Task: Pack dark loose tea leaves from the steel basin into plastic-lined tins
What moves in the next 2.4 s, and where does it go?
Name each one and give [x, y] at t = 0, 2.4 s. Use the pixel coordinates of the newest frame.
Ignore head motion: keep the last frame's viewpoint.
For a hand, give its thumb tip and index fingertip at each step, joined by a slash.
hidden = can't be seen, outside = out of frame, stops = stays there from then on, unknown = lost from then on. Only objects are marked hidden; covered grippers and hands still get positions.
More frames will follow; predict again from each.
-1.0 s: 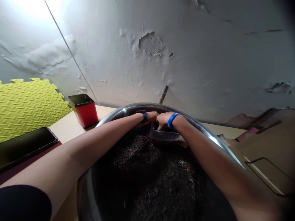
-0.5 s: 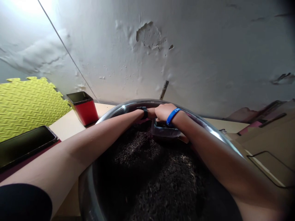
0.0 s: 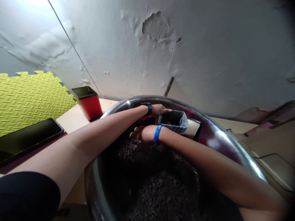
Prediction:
right hand: [140, 153]/[132, 140] [137, 145]/[133, 135]

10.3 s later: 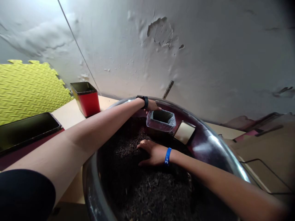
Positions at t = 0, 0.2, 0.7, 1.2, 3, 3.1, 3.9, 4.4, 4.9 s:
left hand: [162, 111]/[152, 113] [162, 111]/[153, 114] [167, 116]/[159, 117] [166, 116]/[161, 118] [167, 118]/[161, 119] unknown
right hand: [140, 168]/[137, 149] [139, 165]/[139, 153] [155, 129]/[155, 124] [161, 126]/[161, 121] [162, 125]/[160, 121] [162, 125]/[160, 120] [171, 117]/[166, 117] [159, 152]/[157, 154] [163, 187]/[159, 183]

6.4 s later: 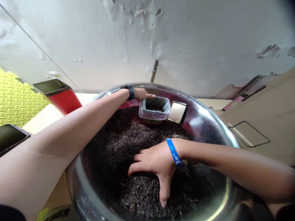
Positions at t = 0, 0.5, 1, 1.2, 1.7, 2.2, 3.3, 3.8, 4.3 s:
handful of dark tea leaves: [147, 180] [145, 150] [158, 105] [156, 108] [157, 107] [157, 107] hidden hidden hidden
right hand: [167, 211]/[130, 175] [150, 163]/[138, 153] [154, 111]/[151, 103] [155, 112]/[152, 105] [154, 112]/[153, 105] [153, 112]/[153, 105] [157, 105]/[148, 99] [156, 106]/[147, 101] [155, 106]/[146, 97]

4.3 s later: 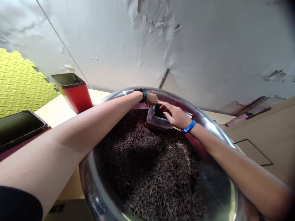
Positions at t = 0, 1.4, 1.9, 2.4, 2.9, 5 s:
red tin with plastic liner: [159, 120] [163, 116] [165, 102] [168, 97] [168, 103] [161, 119]
left hand: [161, 105]/[156, 107] [160, 108]/[156, 108] [158, 92]/[156, 93] [158, 88]/[159, 90] [160, 92]/[159, 94] [160, 108]/[154, 109]
right hand: [166, 113]/[159, 103] [139, 153]/[132, 136] [149, 136]/[143, 129] [159, 127]/[160, 119] [144, 139]/[143, 128] [163, 111]/[160, 109]

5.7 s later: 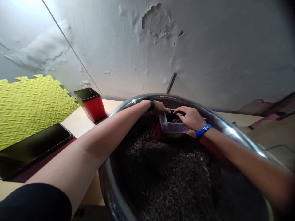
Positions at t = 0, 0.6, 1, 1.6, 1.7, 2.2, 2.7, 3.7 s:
right hand: [178, 114]/[173, 114] [175, 113]/[177, 118] [175, 114]/[178, 114] [179, 115]/[177, 115] [179, 115]/[176, 114] [178, 111]/[177, 110] [181, 109]/[180, 108] [178, 112]/[174, 116]

